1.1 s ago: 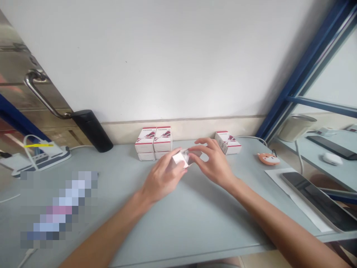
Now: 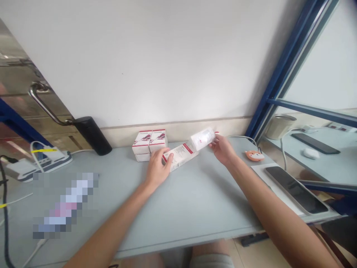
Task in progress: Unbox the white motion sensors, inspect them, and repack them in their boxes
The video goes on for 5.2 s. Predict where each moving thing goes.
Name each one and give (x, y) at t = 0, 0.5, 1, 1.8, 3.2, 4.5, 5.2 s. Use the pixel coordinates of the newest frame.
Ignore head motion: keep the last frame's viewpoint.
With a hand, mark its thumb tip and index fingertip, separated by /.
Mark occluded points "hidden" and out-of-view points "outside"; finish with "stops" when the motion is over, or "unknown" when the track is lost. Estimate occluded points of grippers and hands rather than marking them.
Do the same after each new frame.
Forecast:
white motion sensor: (202, 139) (181, 155) (179, 160) (171, 156) (174, 167) (170, 170) (174, 173)
clear plastic bag: (203, 138) (181, 152) (199, 131) (204, 140) (197, 145) (181, 147) (181, 147)
left hand: (171, 155)/(171, 151) (173, 155)/(178, 152) (175, 160)/(180, 155) (168, 156)/(171, 149) (169, 159)/(180, 155) (164, 164)/(180, 156) (170, 161)/(185, 161)
right hand: (210, 134)/(211, 135) (195, 137)/(197, 144) (214, 126)/(216, 131) (205, 136)/(209, 134) (206, 146)/(205, 132) (192, 146)/(188, 141) (192, 140)/(196, 149)

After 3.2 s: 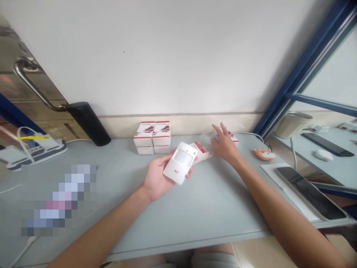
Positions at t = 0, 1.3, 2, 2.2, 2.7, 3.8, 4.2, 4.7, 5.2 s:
white motion sensor: (181, 162) (177, 166) (181, 169) (186, 176) (182, 172) (186, 176) (187, 176) (186, 175) (181, 172)
clear plastic bag: (205, 140) (190, 141) stops
left hand: (176, 153)/(188, 150) (170, 159)/(187, 151) (177, 155)/(192, 156) (185, 157)/(199, 166) (183, 156)/(196, 169) (183, 165)/(199, 170) (183, 169)/(199, 166) (184, 164)/(197, 165) (177, 157)/(191, 161)
right hand: (213, 141)/(212, 126) (200, 140)/(196, 135) (202, 133)/(206, 144) (225, 120)/(227, 126) (244, 113)/(244, 120) (239, 122)/(243, 119) (239, 126)/(245, 120) (236, 124)/(242, 121) (207, 140)/(204, 140)

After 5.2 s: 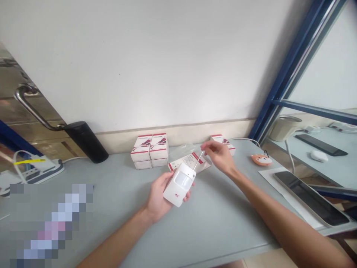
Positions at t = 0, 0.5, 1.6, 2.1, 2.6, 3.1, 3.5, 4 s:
white motion sensor: (180, 185) (169, 170) (173, 174) (178, 179) (178, 180) (176, 182) stops
clear plastic bag: (186, 152) (186, 152) (198, 141) (203, 138) (198, 144) stops
left hand: (175, 170)/(190, 172) (164, 161)/(178, 162) (169, 163)/(182, 163) (173, 167)/(184, 165) (173, 168)/(186, 166) (171, 167)/(187, 168) (170, 166)/(183, 160) (169, 166)/(183, 159)
right hand: (204, 149)/(201, 149) (200, 145)/(194, 143) (216, 136)/(220, 129) (222, 135)/(226, 124) (217, 137)/(216, 128) (219, 135)/(219, 127) (219, 137)/(220, 130) (219, 138)/(221, 130)

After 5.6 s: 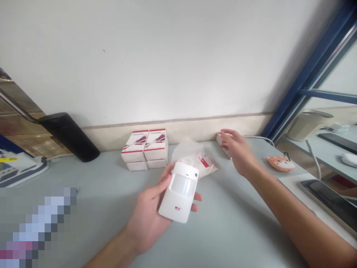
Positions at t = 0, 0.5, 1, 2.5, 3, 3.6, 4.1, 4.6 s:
white motion sensor: (179, 192) (175, 186) (169, 182) (193, 182) (194, 183) (176, 166) (174, 165) (177, 165)
clear plastic bag: (190, 153) (184, 152) (178, 154) (201, 170) (197, 179) (176, 166) stops
left hand: (174, 171)/(182, 164) (171, 167)/(179, 163) (164, 165)/(174, 165) (189, 187)/(187, 174) (196, 195)/(191, 177) (167, 164)/(173, 157) (174, 173)/(156, 147) (170, 167)/(170, 166)
right hand: (220, 132)/(220, 133) (188, 165)/(187, 169) (184, 168)/(186, 172) unknown

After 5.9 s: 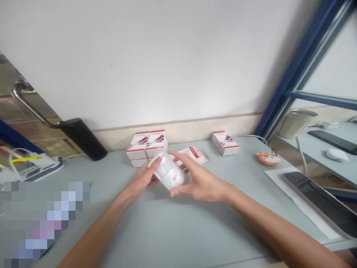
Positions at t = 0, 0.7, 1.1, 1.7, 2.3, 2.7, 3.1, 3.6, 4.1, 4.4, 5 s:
red and white sensor box: (189, 156) (190, 160) (175, 156) (178, 164) (175, 161) (171, 160) (174, 161) (176, 163) (183, 169) (181, 170) (171, 149)
white motion sensor: (168, 171) (204, 138) (186, 134) (179, 139) (172, 139) (167, 138) (178, 142) hidden hidden hidden hidden
clear plastic bag: (167, 170) (204, 137) (186, 133) (179, 136) (172, 137) (166, 135) (178, 140) hidden hidden hidden hidden
left hand: (162, 158)/(164, 169) (193, 169)/(194, 154) (183, 163)/(174, 146) (184, 167)/(176, 144) (181, 164)/(183, 147) (178, 163)/(177, 142) (181, 166)/(184, 151) (183, 163)/(176, 148) (185, 164)/(174, 144) (186, 167)/(181, 155) (157, 145)/(157, 143)
right hand: (169, 198)/(167, 156) (198, 145)/(210, 135) (192, 147)/(196, 143) (187, 153)/(198, 146) (182, 161)/(184, 156) (181, 164)/(178, 157) (187, 159)/(188, 147) (189, 157)/(184, 147) (192, 148)/(199, 129) (189, 152)/(185, 152) (180, 170)/(182, 144)

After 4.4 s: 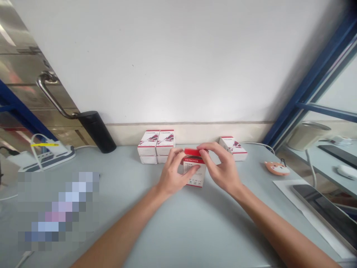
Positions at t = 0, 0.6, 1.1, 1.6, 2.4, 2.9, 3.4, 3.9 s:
red and white sensor box: (194, 168) (183, 148) (149, 136) (145, 135) (148, 134) stops
red and white sensor box: (234, 148) (234, 148) (234, 148) (234, 148) (205, 145) (191, 160) (184, 162) (182, 166)
left hand: (196, 166)/(193, 154) (171, 142)/(169, 141) (128, 140)/(137, 135) (142, 140)/(141, 134) (181, 156)/(177, 143) (190, 171)/(185, 146) (182, 172)/(185, 153) (176, 171)/(191, 155)
right hand: (203, 151)/(198, 151) (191, 169)/(194, 144) (157, 150)/(149, 136) (159, 144)/(157, 123) (207, 144)/(208, 137) (191, 161)/(190, 145) (205, 154)/(193, 155) (187, 166)/(190, 169)

